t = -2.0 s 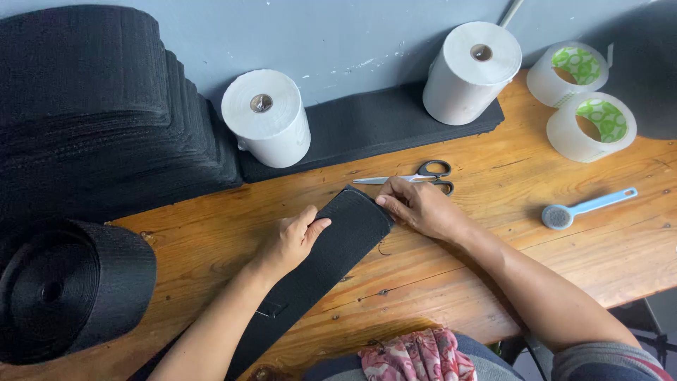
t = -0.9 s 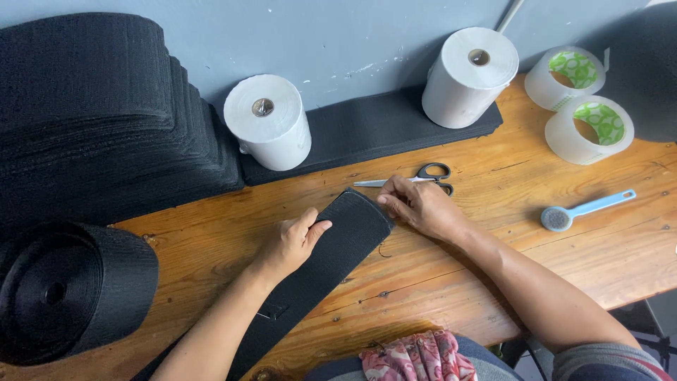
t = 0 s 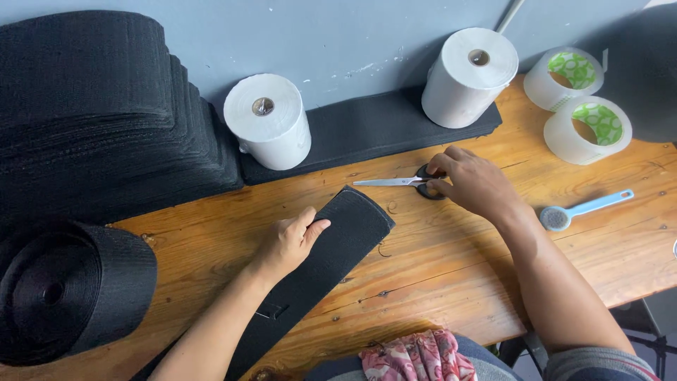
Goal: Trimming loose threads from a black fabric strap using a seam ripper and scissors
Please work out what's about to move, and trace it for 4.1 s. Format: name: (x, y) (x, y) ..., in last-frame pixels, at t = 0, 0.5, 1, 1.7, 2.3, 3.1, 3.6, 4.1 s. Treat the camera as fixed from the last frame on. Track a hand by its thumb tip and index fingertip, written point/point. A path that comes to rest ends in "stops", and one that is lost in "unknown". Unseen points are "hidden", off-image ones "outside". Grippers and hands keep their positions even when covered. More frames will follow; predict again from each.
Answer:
black fabric strap: (303, 278) (291, 274) (292, 275) (290, 276) (296, 279) (308, 294) (303, 289) (289, 271)
black-handled scissors: (411, 181) (401, 187) (390, 186) stops
left hand: (327, 221)/(309, 234) (315, 214)/(296, 224) (318, 217)/(299, 225) (312, 213)/(300, 223) (319, 219)/(314, 222) (342, 233)/(327, 242) (337, 229)/(321, 240) (313, 210)/(298, 222)
right hand: (431, 184)/(434, 172) (422, 199)/(422, 178) (370, 218)/(378, 213) (368, 214)/(377, 218) (372, 213)/(379, 216) (363, 206)/(367, 208) (367, 219)/(383, 213) (370, 212)/(381, 223)

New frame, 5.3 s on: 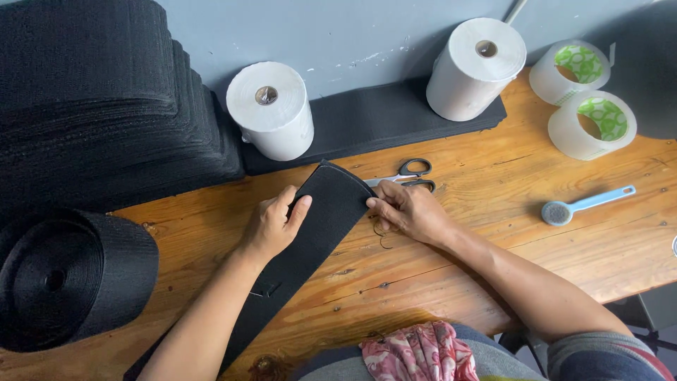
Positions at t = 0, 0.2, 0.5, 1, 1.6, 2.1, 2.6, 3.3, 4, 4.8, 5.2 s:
left hand: (308, 199)/(297, 207) (310, 201)/(297, 207) (311, 200)/(297, 210) (311, 198)/(296, 211) (311, 199)/(298, 209) (313, 199)/(298, 210) (312, 199)/(299, 209) (312, 200)/(303, 204) (311, 212)/(296, 222) stops
right hand: (371, 203)/(382, 211) (371, 203)/(383, 208) (370, 202)/(380, 208) (384, 182)/(379, 191) (373, 198)/(381, 202) (377, 199)/(384, 201) (407, 171)/(412, 170) (416, 183)/(421, 163) (412, 189)/(418, 169) (417, 182)/(423, 167) (418, 185)/(424, 171)

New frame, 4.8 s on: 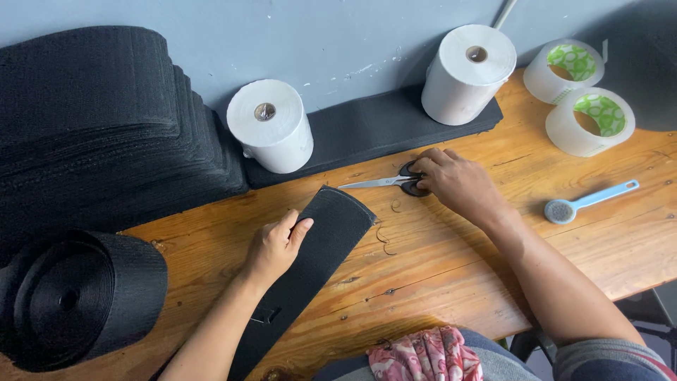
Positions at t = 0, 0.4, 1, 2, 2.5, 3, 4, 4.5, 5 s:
black-handled scissors: (396, 181) (394, 184) (401, 184) (427, 155) (419, 163) (432, 161) (463, 160) (448, 168) (435, 178)
left hand: (311, 221)/(295, 233) (307, 220)/(294, 232) (300, 218)/(289, 231) (301, 219)/(298, 218) (301, 219)/(292, 230) stops
right hand: (417, 186)/(421, 171) (417, 189)/(422, 175) (422, 188)/(423, 175) (448, 160)/(451, 147) (440, 169)/(443, 156) (452, 165)/(455, 154) (493, 159)/(482, 156) (478, 169)/(465, 163) (462, 174)/(452, 164)

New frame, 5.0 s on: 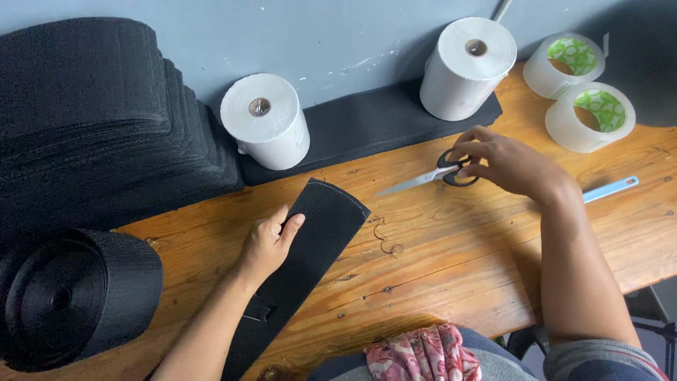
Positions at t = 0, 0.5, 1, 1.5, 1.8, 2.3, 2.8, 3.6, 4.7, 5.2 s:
black-handled scissors: (434, 175) (387, 174) (378, 169) (400, 130) (410, 125) (396, 163) (393, 177) stops
right hand: (461, 171)/(451, 160) (410, 175)/(409, 160) (400, 173)/(401, 158) (417, 142)/(424, 130) (426, 140)/(436, 131) (416, 170)/(425, 157) (403, 183)/(404, 171) (361, 216)/(366, 223) (366, 209)/(366, 209) (422, 184)/(423, 171)

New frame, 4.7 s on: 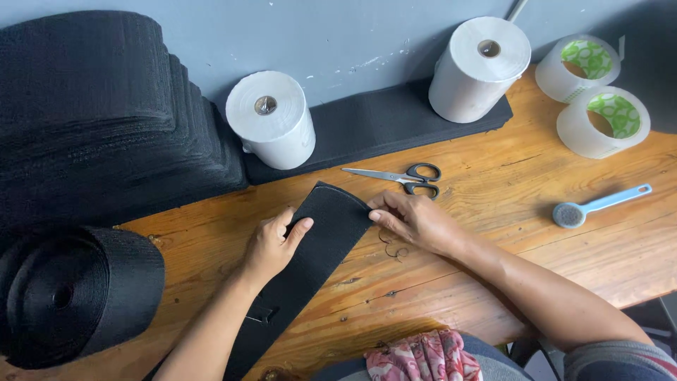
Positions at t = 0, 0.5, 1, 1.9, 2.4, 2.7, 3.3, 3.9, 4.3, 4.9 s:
left hand: (313, 218)/(298, 228) (311, 218)/(294, 229) (314, 216)/(293, 232) (311, 218)/(294, 229) (316, 217)/(300, 228) (313, 218)/(295, 231) (313, 215)/(297, 229) (313, 214)/(297, 228) (312, 214)/(304, 215) (313, 216)/(294, 230)
right hand: (372, 211)/(372, 211) (429, 187)/(430, 173) (422, 191)/(429, 174) stops

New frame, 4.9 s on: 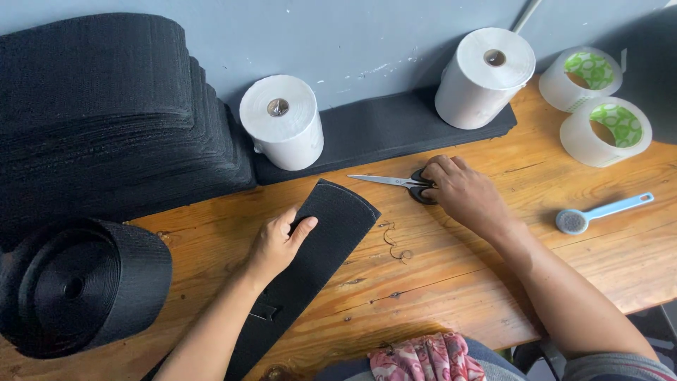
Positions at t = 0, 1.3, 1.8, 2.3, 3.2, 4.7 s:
black-handled scissors: (405, 182) (412, 171) stops
right hand: (425, 194)/(432, 178) (432, 179)/(436, 164) stops

